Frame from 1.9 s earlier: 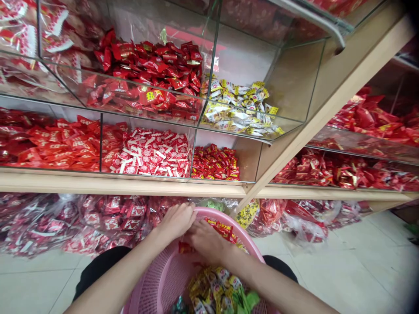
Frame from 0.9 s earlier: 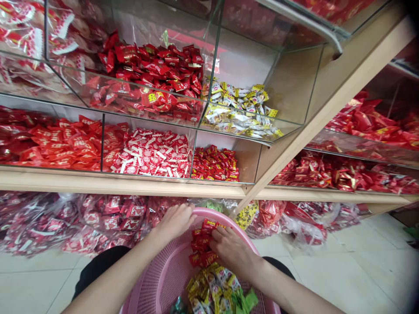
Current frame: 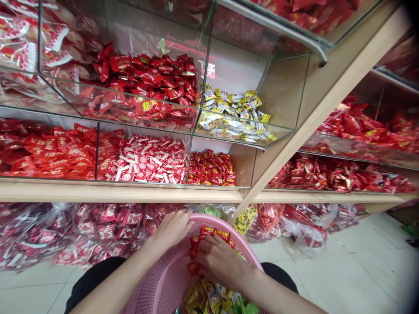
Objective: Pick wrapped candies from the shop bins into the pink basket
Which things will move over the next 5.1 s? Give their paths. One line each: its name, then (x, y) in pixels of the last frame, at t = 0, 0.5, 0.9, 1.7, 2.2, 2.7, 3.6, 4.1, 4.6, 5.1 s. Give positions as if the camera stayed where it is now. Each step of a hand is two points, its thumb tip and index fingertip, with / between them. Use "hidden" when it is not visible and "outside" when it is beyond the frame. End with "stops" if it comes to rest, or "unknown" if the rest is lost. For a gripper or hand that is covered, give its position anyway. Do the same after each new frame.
pink plastic basket: (196, 285) (204, 266) (203, 263) (204, 263) (203, 264) (203, 264) (204, 263) (204, 265) (206, 265) (210, 278)
small bunch of red and yellow candies: hidden hidden hidden hidden hidden hidden hidden (221, 169) (220, 177) (217, 228)
left hand: (192, 221)/(192, 216) (191, 220)/(191, 217) (190, 220)/(191, 216) (191, 220)/(191, 216) (191, 219)/(190, 217) (191, 220)/(191, 216) (191, 220)/(191, 214) (191, 220)/(192, 217) (201, 204)/(201, 213) (216, 226)/(219, 219)
right hand: (199, 264)/(202, 261) (212, 169)/(219, 169) (213, 178)/(218, 172) (217, 178)/(219, 177) (208, 182)/(215, 176) (215, 180)/(217, 179) (220, 183)/(218, 182) (217, 176)/(223, 176) (217, 186)/(219, 184) (213, 234)/(208, 224)

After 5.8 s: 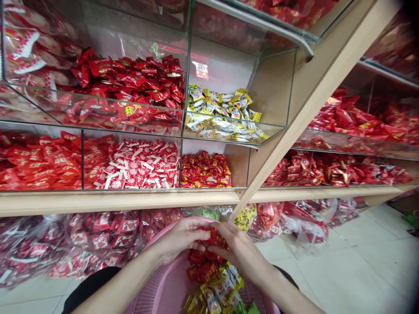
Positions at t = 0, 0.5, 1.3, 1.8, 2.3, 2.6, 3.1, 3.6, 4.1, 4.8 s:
pink plastic basket: (202, 286) (202, 286) (202, 286) (202, 286) (202, 286) (202, 286) (204, 292) (216, 299) (225, 302) (218, 302)
small bunch of red and yellow candies: (213, 237) (216, 240) (218, 244) (217, 241) (210, 231) (208, 230) (194, 231) (193, 265) (189, 254) (189, 261)
left hand: (212, 236)/(218, 226) (212, 244)/(220, 229) (214, 246)/(222, 230) (214, 240)/(223, 232) (208, 228)/(215, 221) (210, 235)/(214, 223) (192, 230)/(194, 226) (191, 260)/(188, 257) (190, 253)/(184, 256) (185, 268)/(174, 260)
right hand: (211, 247)/(207, 228) (213, 252)/(205, 229) (216, 253)/(208, 235) (224, 248)/(219, 233) (207, 239)/(200, 223) (203, 238)/(196, 220) (237, 230)/(235, 221) (252, 230)/(247, 225) (251, 237)/(245, 229) (247, 238)/(240, 232)

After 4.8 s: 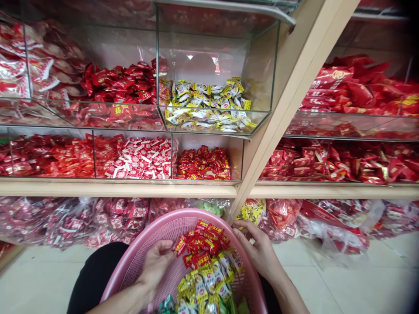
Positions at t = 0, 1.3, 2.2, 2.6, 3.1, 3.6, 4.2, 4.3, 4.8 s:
pink plastic basket: (185, 278) (186, 280) (183, 275) (182, 271) (186, 252) (182, 247) (181, 244) stops
left hand: (178, 252)/(171, 244) (180, 255)/(176, 253) (181, 266)/(181, 259) (180, 268)/(182, 258) (182, 218)/(185, 222) (173, 225)/(180, 210) (175, 220)/(182, 212) stops
right hand: (236, 231)/(232, 225) (235, 232)/(230, 228) (233, 231)/(229, 228) (232, 231)/(228, 228) (227, 214)/(222, 207) (192, 175)/(199, 175) (190, 172)/(194, 172) (184, 172)/(188, 172) (184, 179)/(187, 171)

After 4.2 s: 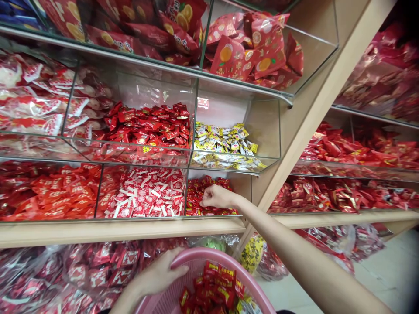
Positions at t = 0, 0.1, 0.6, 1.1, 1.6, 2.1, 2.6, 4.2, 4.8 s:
pink plastic basket: (204, 303) (204, 303) (203, 305) (205, 307) (204, 310) (204, 311) outside outside outside
small bunch of red wrapped candies: hidden hidden hidden hidden hidden (199, 202) hidden (190, 295) (179, 301)
right hand: (202, 206)/(205, 205) (197, 206)/(200, 206) (194, 213)/(195, 203) (188, 216)/(195, 208) (190, 217)/(193, 205) (198, 208)/(204, 209) (200, 220)/(202, 206) (195, 312)/(196, 289) outside/(179, 287)

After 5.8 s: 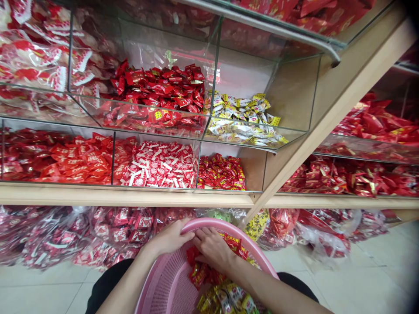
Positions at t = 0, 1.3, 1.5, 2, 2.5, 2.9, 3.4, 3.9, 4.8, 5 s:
pink plastic basket: (211, 287) (212, 279) (213, 275) (212, 265) stops
right hand: (194, 261)/(192, 239) (221, 186)/(220, 189) (219, 175)/(220, 178) (214, 187)/(217, 185) (208, 188)/(211, 180) (208, 188)/(210, 180) (223, 190)/(221, 185) (221, 191)/(221, 186) (221, 185)/(222, 181) (216, 188)/(213, 183)

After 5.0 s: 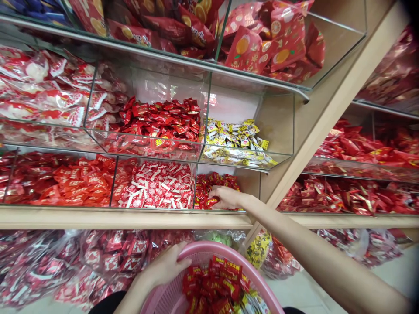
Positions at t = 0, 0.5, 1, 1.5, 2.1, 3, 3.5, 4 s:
pink plastic basket: (210, 299) (211, 301) (211, 301) (213, 304) outside outside outside outside
few red candies with yellow lettering: hidden hidden (212, 197) (218, 195) (210, 267) (205, 266) stops
single red wrapped candy: hidden hidden hidden hidden hidden hidden (177, 303) outside
left hand: (194, 259)/(195, 252) (194, 259)/(197, 250) (194, 259)/(196, 249) (193, 259)/(196, 248) (194, 260)/(200, 247) (194, 259)/(196, 244) (195, 278)/(192, 233) (198, 268)/(192, 241)
right hand: (214, 208)/(211, 202) (214, 210)/(210, 204) (216, 208)/(210, 203) (218, 205)/(221, 201) (212, 280)/(206, 268) (206, 277)/(206, 259) (204, 273)/(207, 258) (205, 271)/(209, 258)

